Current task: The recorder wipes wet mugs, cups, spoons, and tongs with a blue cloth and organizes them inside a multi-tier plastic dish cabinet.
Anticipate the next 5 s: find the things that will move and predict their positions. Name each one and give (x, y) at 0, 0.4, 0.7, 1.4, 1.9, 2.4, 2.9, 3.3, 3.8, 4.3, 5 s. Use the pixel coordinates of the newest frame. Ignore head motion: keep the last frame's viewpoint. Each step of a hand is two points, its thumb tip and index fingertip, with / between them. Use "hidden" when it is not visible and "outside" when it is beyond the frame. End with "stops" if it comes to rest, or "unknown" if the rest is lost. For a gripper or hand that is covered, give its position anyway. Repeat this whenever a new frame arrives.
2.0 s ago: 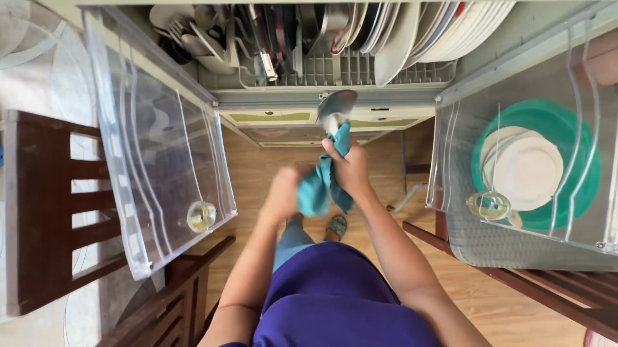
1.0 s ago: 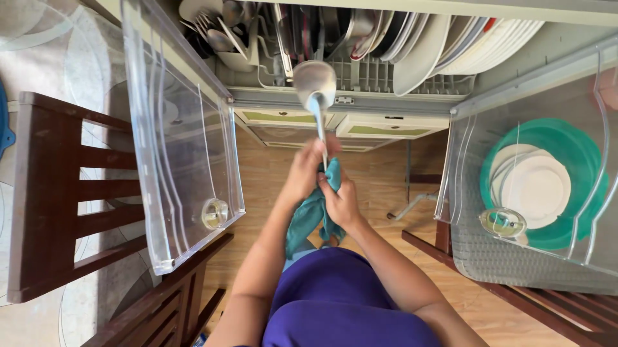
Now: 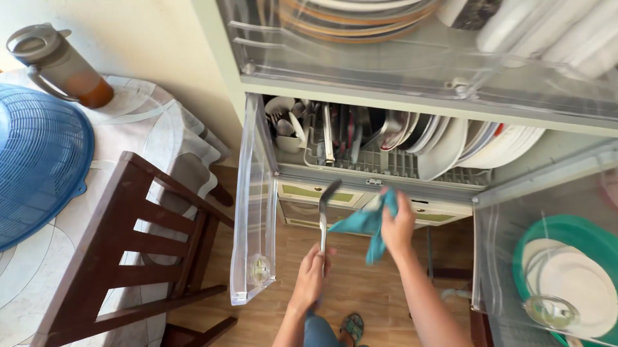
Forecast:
teal blue cloth: (370, 225) (330, 253) (328, 207) (322, 160) (323, 175) (349, 242) outside outside (550, 327) (578, 322) outside
large metal serving spoon: (323, 218) (324, 169) (327, 140) hidden hidden hidden hidden hidden hidden hidden hidden
small metal spoon: (539, 328) (539, 328) (539, 328) (539, 328) (539, 328) (539, 328) (539, 328) (539, 328) (554, 313) (568, 298) outside
left hand: (320, 252)/(334, 254) (326, 193)/(328, 182) (328, 165)/(320, 148) (313, 160)/(315, 141) (312, 169)/(315, 150) (344, 225)/(350, 212) (444, 341)/(453, 340) (511, 343)/(515, 333) (504, 319)/(510, 309) (536, 297)/(539, 297) (594, 302)/(594, 304)
right hand: (385, 206)/(386, 190) (323, 235)/(330, 207) (323, 197)/(331, 177) (322, 160)/(325, 148) (322, 173)/(325, 160) (345, 229)/(351, 216) outside/(461, 344) outside (590, 330)/(588, 330) outside/(606, 318) outside

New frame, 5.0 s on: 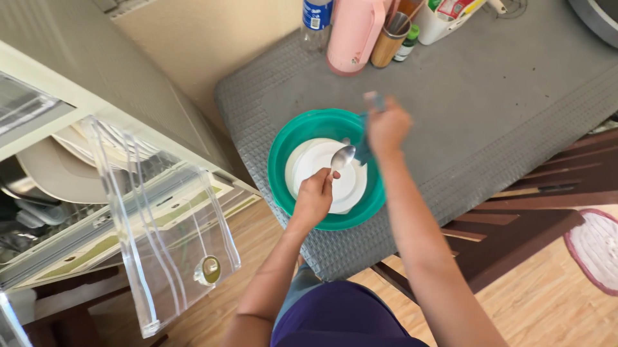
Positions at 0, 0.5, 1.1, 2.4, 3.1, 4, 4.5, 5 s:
teal blue cloth: (368, 135) (352, 155) (329, 201) (389, 264) outside outside outside outside
small metal spoon: (336, 167) (323, 158) (312, 164) (340, 314) outside outside outside outside
left hand: (330, 176)/(335, 176) (324, 168)/(333, 168) (307, 139)/(310, 136) (329, 328)/(331, 328) outside outside outside outside
right hand: (368, 94)/(380, 111) (365, 118)/(350, 127) (317, 180)/(318, 173) (393, 231)/(398, 235) (223, 339)/outside (56, 346)/(70, 334) outside outside

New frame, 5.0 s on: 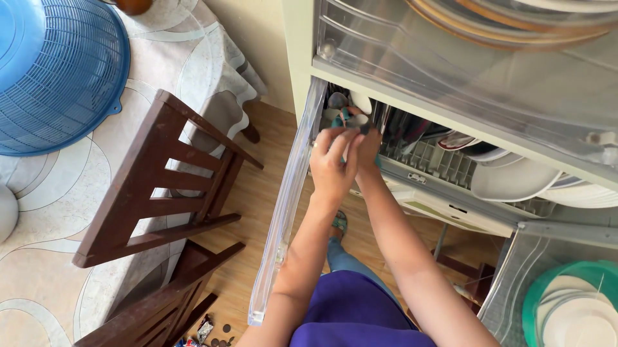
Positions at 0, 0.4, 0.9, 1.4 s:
teal blue cloth: (342, 119) (361, 134) (380, 149) (371, 182)
left hand: (361, 139)/(357, 128) (353, 115)/(353, 112) (346, 121)/(339, 96) (367, 163)/(363, 143)
right hand: (347, 121)/(348, 110) (348, 127)/(353, 116) (343, 111)/(348, 112) (378, 160)/(380, 152)

